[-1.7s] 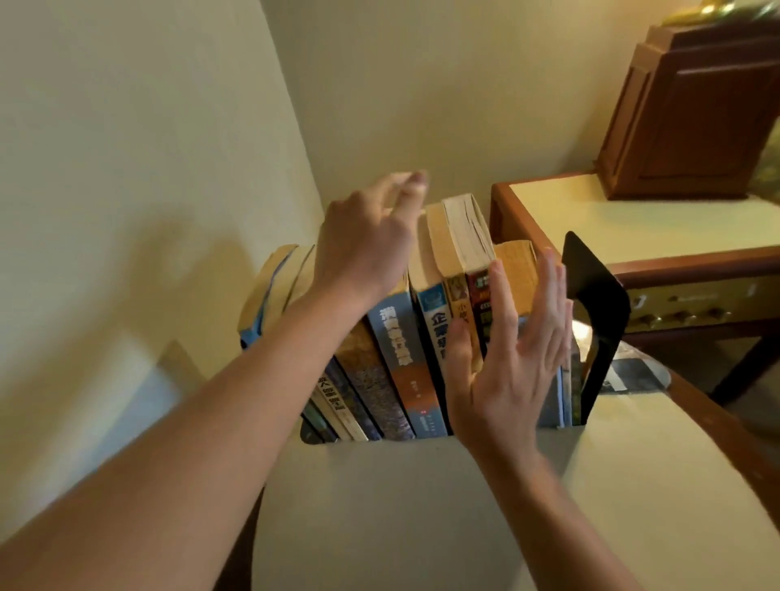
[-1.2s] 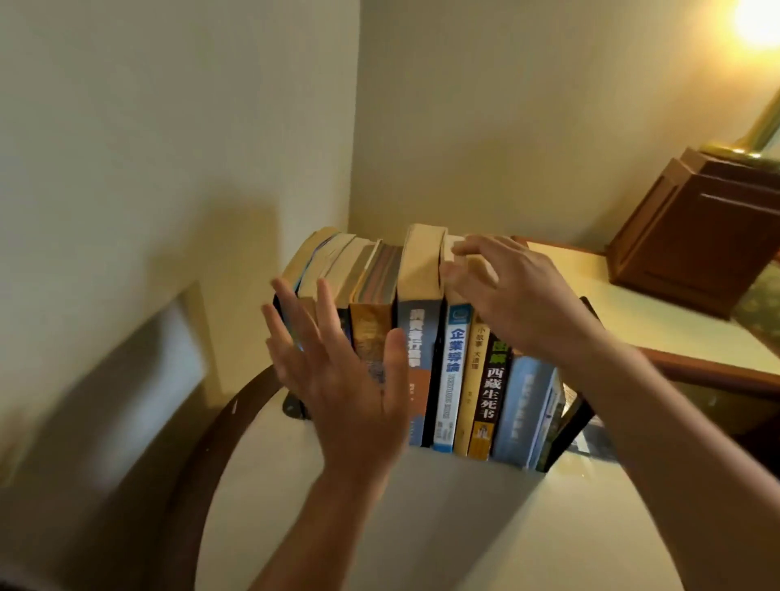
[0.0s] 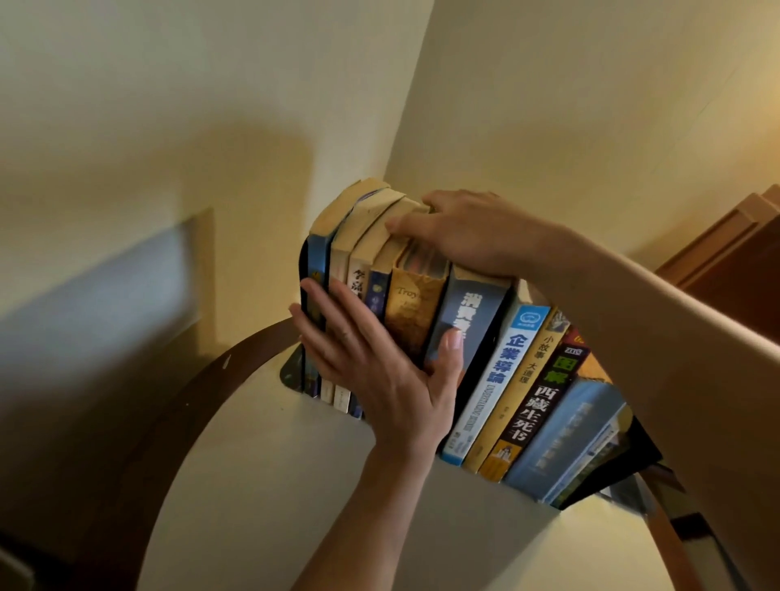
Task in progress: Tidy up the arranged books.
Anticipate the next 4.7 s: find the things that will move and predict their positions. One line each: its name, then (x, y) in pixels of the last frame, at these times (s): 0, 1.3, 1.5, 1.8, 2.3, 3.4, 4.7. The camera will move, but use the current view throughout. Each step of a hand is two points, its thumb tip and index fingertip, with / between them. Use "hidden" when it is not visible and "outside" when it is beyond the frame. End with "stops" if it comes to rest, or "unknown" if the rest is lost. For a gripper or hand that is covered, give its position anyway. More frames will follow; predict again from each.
thin pale blue booklet: (586, 461) (586, 461) (586, 461) (586, 461) (586, 461) (586, 461) (609, 434)
left hand: (448, 318)/(335, 282) (442, 299)/(340, 259) (442, 302)/(351, 260) (443, 311)/(369, 258) (444, 311)/(379, 258) (435, 304)/(339, 262) (527, 261)/(498, 209)
right hand: (383, 218)/(412, 227) (372, 210)/(392, 223) (372, 212)/(399, 234) (377, 215)/(414, 234) (367, 212)/(389, 223) (341, 205)/(375, 176) (608, 462)/(620, 420)

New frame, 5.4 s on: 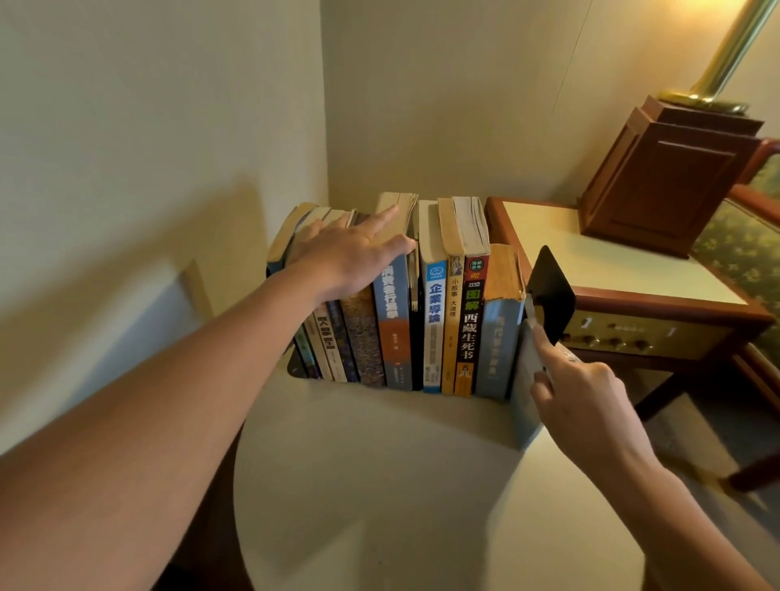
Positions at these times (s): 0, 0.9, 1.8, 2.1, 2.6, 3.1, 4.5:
thin pale blue booklet: (528, 375) (439, 236) (408, 317) (411, 323) (412, 334) stops
right hand: (533, 374)/(535, 319) (479, 274)/(511, 224) (405, 336)/(414, 286) (404, 377)/(414, 315) (420, 356)/(423, 315) (417, 360)/(426, 316) (515, 378)/(539, 333)

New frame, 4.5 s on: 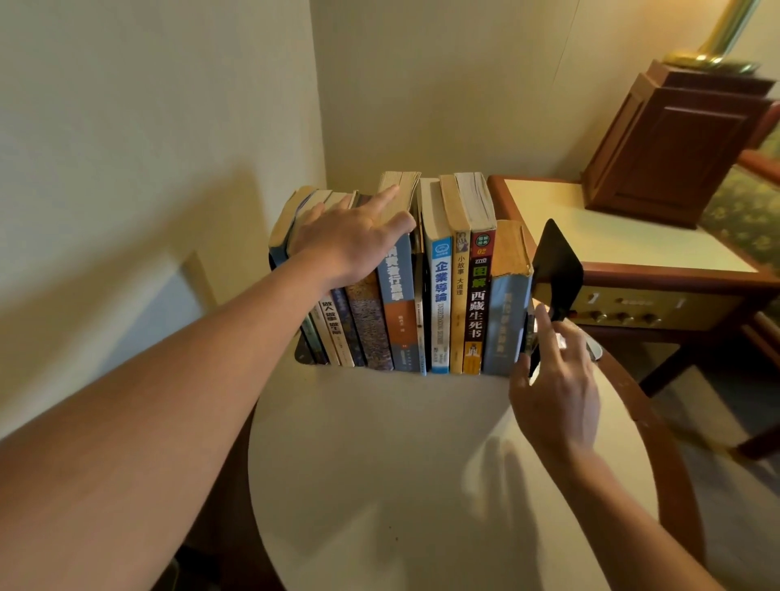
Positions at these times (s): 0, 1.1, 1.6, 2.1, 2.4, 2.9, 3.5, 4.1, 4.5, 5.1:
small dark green paperback: (531, 341) (550, 378) (461, 304) (440, 292) (423, 297) (422, 306) (426, 314) (428, 326) stops
left hand: (409, 212)/(398, 183) (404, 209)/(392, 182) (400, 209)/(397, 199) (394, 209)/(385, 183) (397, 207)/(385, 183) (399, 210)/(388, 182) (403, 211)/(392, 183) (420, 213)/(408, 181) stops
right hand: (524, 355)/(547, 307) (571, 373)/(554, 320) (497, 325)/(503, 276) (461, 331)/(460, 295) (426, 316)/(425, 271) (407, 310)/(422, 234) (433, 304)/(432, 285) (430, 323)/(434, 296) (433, 321)/(437, 294) (432, 324)/(434, 281)

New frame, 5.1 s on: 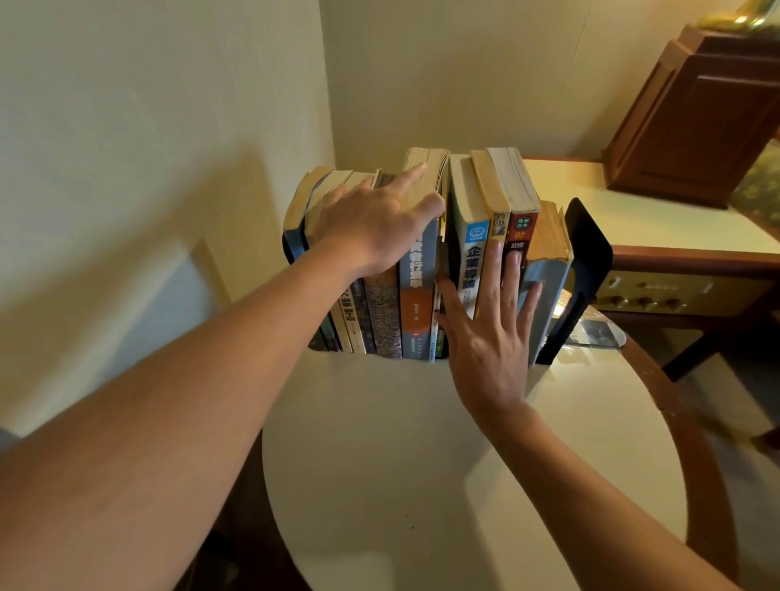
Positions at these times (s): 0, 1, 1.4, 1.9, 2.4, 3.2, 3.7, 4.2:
left hand: (437, 192)/(423, 160) (437, 188)/(426, 156) (438, 191)/(426, 156) (439, 189)/(427, 157) (384, 181)/(359, 156) (417, 192)/(384, 165) (420, 189)/(395, 156) (362, 195)/(346, 162)
right hand: (448, 310)/(451, 265) (429, 358)/(452, 275) (430, 358)/(453, 275) (425, 356)/(454, 280) (488, 283)/(563, 211) (478, 197)/(474, 170) (479, 201)/(472, 174) (493, 232)/(509, 164)

